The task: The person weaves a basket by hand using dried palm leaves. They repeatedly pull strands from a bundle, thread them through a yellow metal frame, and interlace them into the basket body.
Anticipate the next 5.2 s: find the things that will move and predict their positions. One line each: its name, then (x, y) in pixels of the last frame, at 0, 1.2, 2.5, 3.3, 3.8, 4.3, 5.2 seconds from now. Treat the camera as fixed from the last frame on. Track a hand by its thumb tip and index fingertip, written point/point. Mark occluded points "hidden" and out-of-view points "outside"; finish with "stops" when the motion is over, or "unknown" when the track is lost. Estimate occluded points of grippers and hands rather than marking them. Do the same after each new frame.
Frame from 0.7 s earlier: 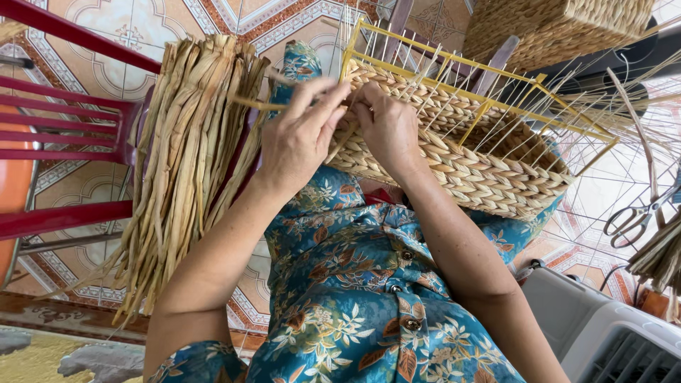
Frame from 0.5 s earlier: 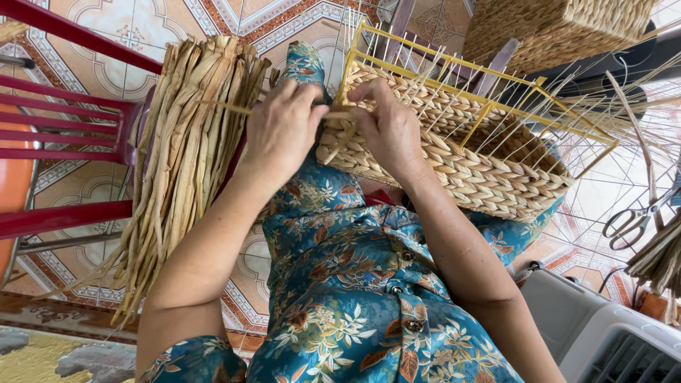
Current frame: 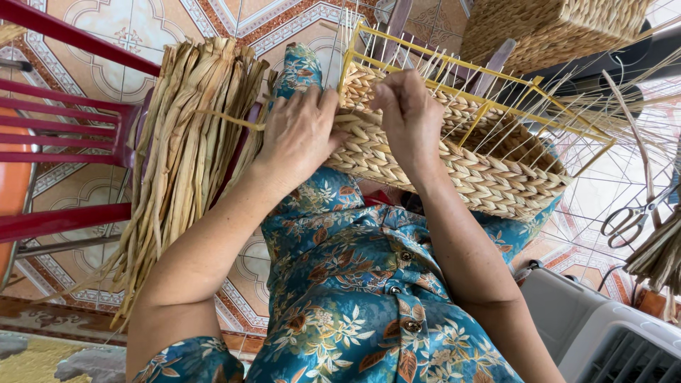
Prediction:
partly woven basket with yellow metal frame: (458, 140) (445, 139) (444, 133) (442, 130) (445, 135) (448, 137) (433, 131)
long thin dried leaf strand: (255, 126) (373, 30) (273, 70) (264, 45) (205, 113) (190, 138) (203, 90)
short dried leaf strand: (367, 115) (311, 133) (305, 124) (327, 86) (347, 52) (347, 67) (338, 105)
left hand: (339, 137)/(326, 101) (337, 85)/(352, 73) (273, 116)/(269, 101) (324, 97)/(326, 100) (336, 90)/(338, 83) (339, 99)/(347, 95) (317, 92)/(318, 89)
right hand: (371, 93)/(375, 88) (350, 90)/(354, 91) (320, 92)/(326, 71) (318, 93)/(320, 81) (360, 80)/(355, 70) (354, 90)/(362, 63) (351, 123)/(345, 115)

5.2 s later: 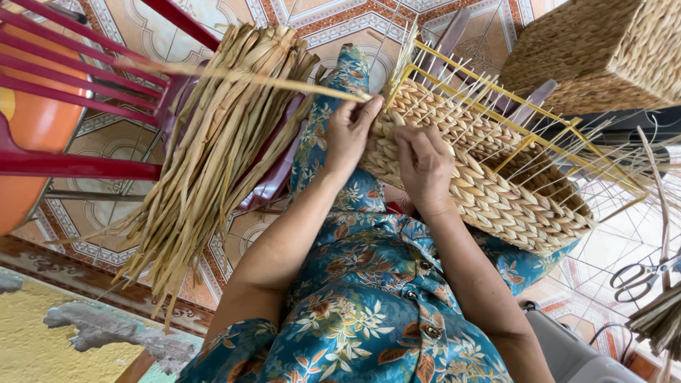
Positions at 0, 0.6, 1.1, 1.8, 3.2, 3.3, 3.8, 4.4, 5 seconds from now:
long thin dried leaf strand: (261, 80) (344, 70) stops
wide dried leaf strand: hidden (219, 88) (126, 56) (446, 183) (442, 199) (436, 205) (450, 217) (433, 203) (473, 136)
left hand: (372, 102)/(373, 99) (216, 101)/(211, 105) (133, 107)/(147, 110) (406, 217)/(423, 215) (435, 194)/(443, 213) (439, 183)/(457, 195) (453, 221)/(432, 212) (410, 190)/(399, 187) (378, 81)/(383, 81)
right hand: (403, 138)/(400, 130) (402, 145)/(405, 130) (417, 134)/(415, 120) (479, 154)/(469, 136) (451, 199)/(446, 196) (436, 212)/(427, 213) (444, 222)/(447, 229) (464, 230)/(463, 209) (494, 157)/(501, 165)

